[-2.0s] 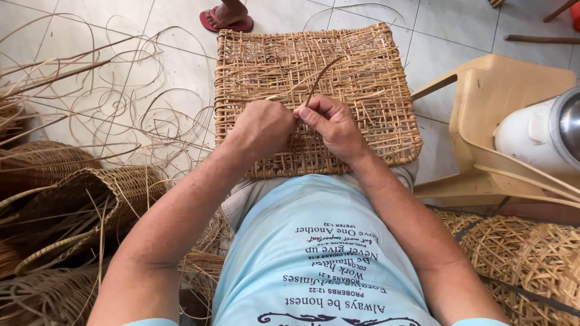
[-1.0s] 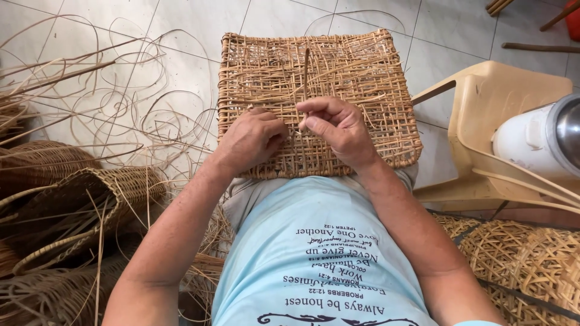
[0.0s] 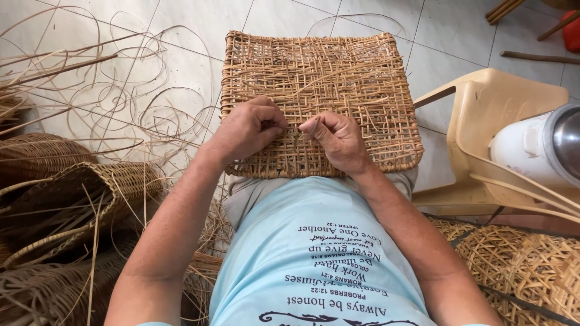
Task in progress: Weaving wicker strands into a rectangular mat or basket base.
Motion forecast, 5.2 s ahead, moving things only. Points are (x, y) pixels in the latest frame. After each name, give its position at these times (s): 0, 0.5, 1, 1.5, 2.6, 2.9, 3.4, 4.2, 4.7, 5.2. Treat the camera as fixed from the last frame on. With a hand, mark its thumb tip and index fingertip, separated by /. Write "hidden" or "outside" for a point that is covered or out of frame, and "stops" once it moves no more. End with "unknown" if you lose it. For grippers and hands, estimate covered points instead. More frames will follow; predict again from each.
thin brown wicker strand: (297, 125) (297, 116) (318, 120) (317, 120) (317, 122) (317, 123) (314, 123) (303, 124) (304, 122) (306, 127)
left hand: (279, 133)/(281, 127) (289, 148)/(292, 138) (287, 156)/(300, 139) (281, 153)/(296, 138) (287, 159)/(288, 147) stops
right hand: (307, 120)/(302, 129) (301, 118)/(298, 113) (305, 120)/(302, 122) (306, 122)/(303, 121) (308, 116)/(305, 120) (307, 118)/(303, 121) (306, 118)/(303, 122) (303, 123)/(298, 129) stops

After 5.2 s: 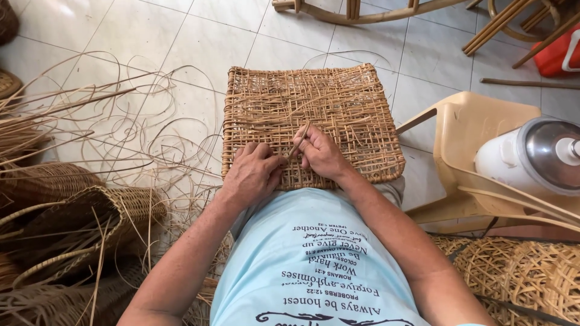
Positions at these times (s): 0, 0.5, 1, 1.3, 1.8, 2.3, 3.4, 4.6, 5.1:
thin brown wicker strand: (298, 143) (300, 142) (299, 141) (296, 142) (292, 148) (299, 141) (290, 158) (290, 153) (290, 139)
left hand: (279, 174)/(283, 165) (279, 174)/(282, 162) (278, 175)/(281, 163) (278, 175)/(280, 164) (279, 175)/(281, 166) (277, 165)/(280, 157) (282, 158)/(283, 154) (286, 145)/(278, 142) (277, 126)/(273, 124)
right hand: (297, 140)/(295, 144) (297, 139)/(295, 143) (296, 139)/(295, 144) (293, 140)/(291, 145) (293, 153)/(290, 154) (298, 147)/(294, 150) (292, 165)/(289, 164) (294, 160)/(292, 159) (292, 146)/(290, 140)

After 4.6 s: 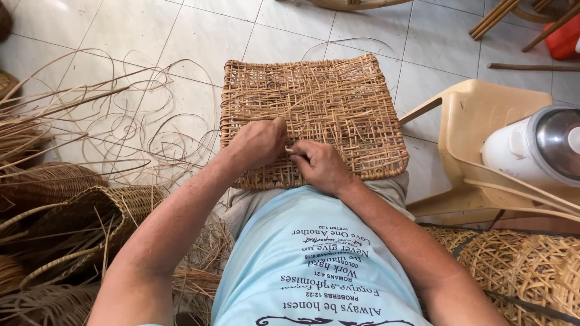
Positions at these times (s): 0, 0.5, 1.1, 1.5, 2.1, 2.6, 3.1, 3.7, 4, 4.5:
thin brown wicker strand: (289, 149) (289, 135) (289, 140) (285, 132) (282, 135) (279, 137) (286, 123) (288, 139) (286, 121) (284, 96)
left hand: (285, 142)/(276, 138) (275, 123)/(270, 120) (282, 138)/(280, 134) (282, 126)/(279, 124) (284, 126)/(278, 126) (285, 127)/(280, 127) (290, 104)/(285, 103) (289, 133)/(282, 130) (285, 122)/(281, 119) (285, 63)/(277, 69)
right hand: (293, 157)/(291, 156) (290, 143)/(289, 137) (292, 140)/(280, 131) (286, 138)/(291, 132) (285, 141)/(285, 141) (281, 150)/(281, 149) (284, 152)/(291, 160) (287, 151)/(297, 166) (283, 159)/(300, 172) (290, 157)/(291, 159)

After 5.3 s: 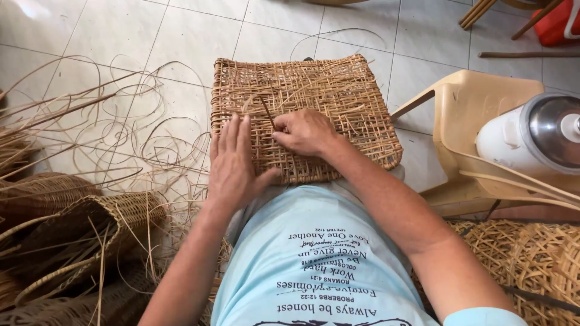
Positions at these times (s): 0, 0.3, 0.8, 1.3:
thin brown wicker strand: (268, 113) (277, 106) (274, 93) (278, 99)
left hand: (280, 169)/(248, 113) (284, 178)/(251, 119) (284, 180)/(253, 118) (286, 151)/(268, 99)
right hand: (279, 135)/(282, 137) (281, 127)/(289, 133) (274, 106)/(277, 116) (272, 103)/(275, 107)

